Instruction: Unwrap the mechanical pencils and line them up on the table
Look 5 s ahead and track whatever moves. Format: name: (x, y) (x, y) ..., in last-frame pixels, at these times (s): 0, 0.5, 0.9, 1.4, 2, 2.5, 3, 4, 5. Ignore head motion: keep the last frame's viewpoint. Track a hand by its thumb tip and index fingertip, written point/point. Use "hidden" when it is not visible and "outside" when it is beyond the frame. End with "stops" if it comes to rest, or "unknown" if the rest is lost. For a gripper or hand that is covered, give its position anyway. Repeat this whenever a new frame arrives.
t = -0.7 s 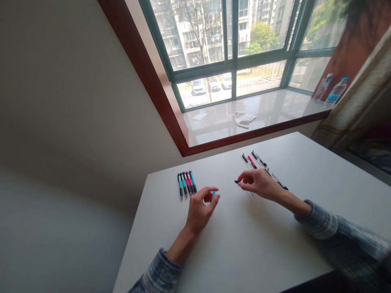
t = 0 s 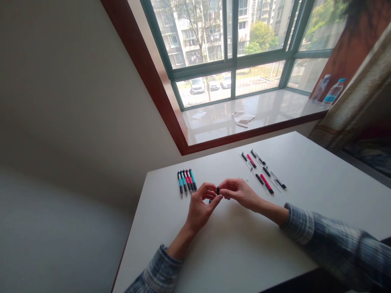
black pen grip section with metal tip: (218, 190) (215, 190) (216, 190) (216, 190) (217, 190) (217, 191) (217, 190) (215, 193) (201, 190)
left hand: (222, 195)/(218, 191) (217, 192)/(217, 189) (218, 193)/(219, 190) (219, 193)/(219, 190) (219, 193)/(220, 190) (219, 193)/(220, 190) (219, 193)/(219, 190) (218, 195)/(220, 193) (203, 190)/(208, 190)
right hand: (220, 192)/(219, 193) (225, 187)/(226, 182) (225, 188)/(225, 184) (225, 189)/(224, 185) (224, 187)/(223, 187) (224, 187)/(222, 189) (224, 190)/(224, 190) (222, 189)/(228, 196) (247, 176)/(247, 178)

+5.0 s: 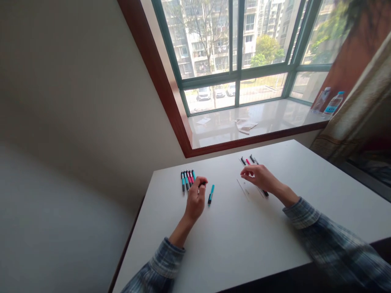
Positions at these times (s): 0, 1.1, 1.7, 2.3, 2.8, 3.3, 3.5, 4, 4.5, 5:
teal pen barrel: (211, 195) (212, 197) (217, 188) (219, 191) (216, 188) (215, 192) (213, 194) stops
black pen grip section with metal tip: (202, 185) hidden (208, 195) (209, 196) hidden hidden hidden hidden hidden (199, 191)
thin pen refill: (241, 186) (241, 186) (241, 186) (241, 186) (241, 186) (241, 186) (241, 186) (233, 188) (219, 189) (210, 184)
left hand: (204, 185)/(208, 185) (214, 200)/(210, 200) (216, 192)/(218, 196) (218, 194)/(220, 197) (216, 191)/(218, 195) (213, 196)/(212, 199) (213, 196)/(212, 197) (221, 197)/(221, 194) (217, 191)/(218, 193) (209, 184)/(209, 185)
right hand: (242, 176)/(242, 178) (245, 183)/(243, 186) (225, 180)/(222, 178) (222, 185)/(223, 184) (229, 182)/(225, 180) (245, 190)/(242, 188) (246, 190)/(242, 188) (229, 192)/(227, 185) (217, 190)/(222, 187) (236, 185)/(235, 181)

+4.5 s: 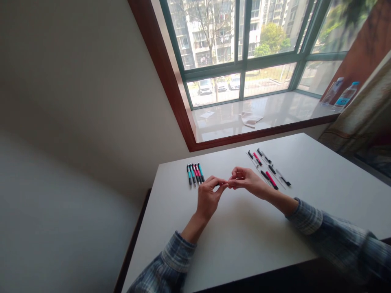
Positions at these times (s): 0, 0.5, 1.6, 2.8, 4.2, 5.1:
teal pen barrel: (220, 190) (220, 190) (220, 190) hidden (229, 185) (229, 184)
black pen grip section with metal tip: hidden (209, 184) (210, 184) (213, 186) (218, 191) (218, 190)
thin pen refill: (229, 182) (219, 177) (225, 175) (225, 180) (238, 168) (234, 171)
left hand: (229, 184)/(229, 186) (219, 176)/(219, 178) (220, 177)/(221, 178) (226, 180)/(223, 175) (231, 187)/(232, 187) (231, 186)/(232, 186)
right hand: (229, 183)/(233, 180) (245, 178)/(244, 175) (236, 176)/(231, 176) (231, 182)/(227, 180) (240, 167)/(238, 166) (235, 175)/(235, 178)

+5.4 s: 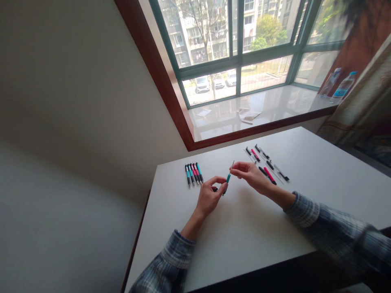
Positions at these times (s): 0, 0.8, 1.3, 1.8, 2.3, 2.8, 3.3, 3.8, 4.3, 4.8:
teal pen barrel: (227, 181) (226, 180) (227, 181) (227, 180) (227, 181) (223, 176) (224, 171) (215, 172) (215, 176) (218, 176)
black pen grip section with metal tip: (215, 189) (214, 188) (215, 188) (215, 188) (215, 188) (212, 184) (214, 181) (223, 172) (236, 167) (241, 162)
thin pen refill: (232, 167) (231, 170) (232, 169) (232, 169) (232, 169) (227, 162) (231, 163) (216, 158) (211, 162) (222, 164)
left hand: (228, 184)/(229, 183) (227, 183)/(227, 182) (228, 184)/(228, 183) (228, 184)/(228, 183) (228, 183)/(228, 184) (225, 179)/(225, 178) (221, 181)/(224, 177) (217, 174)/(217, 174) (217, 177)/(215, 176) (220, 178)/(219, 176)
right hand: (231, 172)/(232, 174) (230, 173)/(231, 174) (231, 171)/(231, 172) (231, 172)/(231, 174) (230, 174)/(231, 175) (232, 170)/(232, 166) (216, 184)/(217, 183) (227, 172)/(230, 173) (235, 165)/(232, 165) (236, 163)/(235, 164)

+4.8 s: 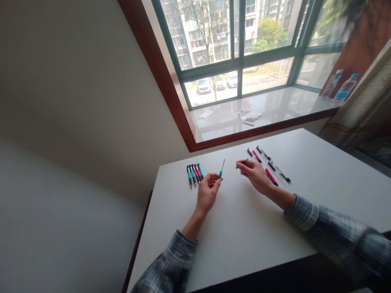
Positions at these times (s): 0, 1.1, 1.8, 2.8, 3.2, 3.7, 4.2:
teal pen barrel: (219, 177) (224, 179) (224, 180) (226, 179) (228, 181) stops
black pen grip section with metal tip: (242, 164) (241, 158) (237, 163) (233, 168) (235, 169) (234, 170) (233, 173)
thin pen refill: (223, 165) (232, 169) (231, 172) hidden hidden hidden hidden
left hand: (222, 179)/(220, 177) (226, 182)/(226, 181) (227, 182)/(227, 181) (228, 182)/(227, 181) (231, 184)/(229, 181) (232, 185)/(232, 174) (232, 185)/(232, 174)
right hand: (237, 165)/(236, 165) (242, 161)/(238, 156) (238, 166)/(233, 161) (233, 172)/(229, 169) (232, 173)/(235, 176) (231, 174)/(231, 172) (232, 171)/(237, 176)

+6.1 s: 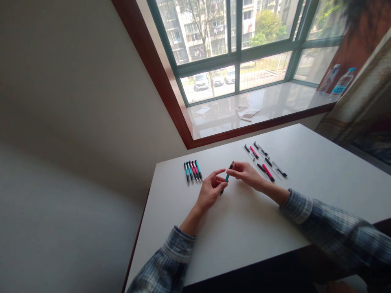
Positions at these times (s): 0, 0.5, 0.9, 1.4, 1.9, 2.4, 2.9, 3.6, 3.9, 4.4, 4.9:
teal pen barrel: (226, 179) (226, 179) (226, 180) (225, 178) (225, 178) (226, 177) (226, 177) (232, 174) (232, 175) (218, 175) (216, 172)
black pen grip section with metal tip: (231, 166) (231, 166) (232, 167) (229, 165) (231, 166) (231, 165) (232, 167) (235, 164) (234, 166) (230, 180) (225, 179)
left hand: (229, 182)/(227, 170) (229, 182)/(227, 169) (230, 183)/(227, 170) (228, 181)/(226, 169) (227, 181)/(226, 168) (229, 181)/(231, 175) (228, 178)/(230, 192) (234, 191)/(236, 181) (233, 190)/(235, 182) (202, 168)/(209, 166) (191, 168)/(190, 165)
right hand: (227, 172)/(233, 176) (227, 173)/(231, 177) (226, 174)/(232, 178) (228, 171)/(229, 176) (227, 172)/(224, 174) (227, 172)/(225, 174) (226, 173)/(229, 179) (232, 164)/(232, 173) (232, 165)/(232, 174) (229, 180)/(228, 180) (224, 182)/(223, 178)

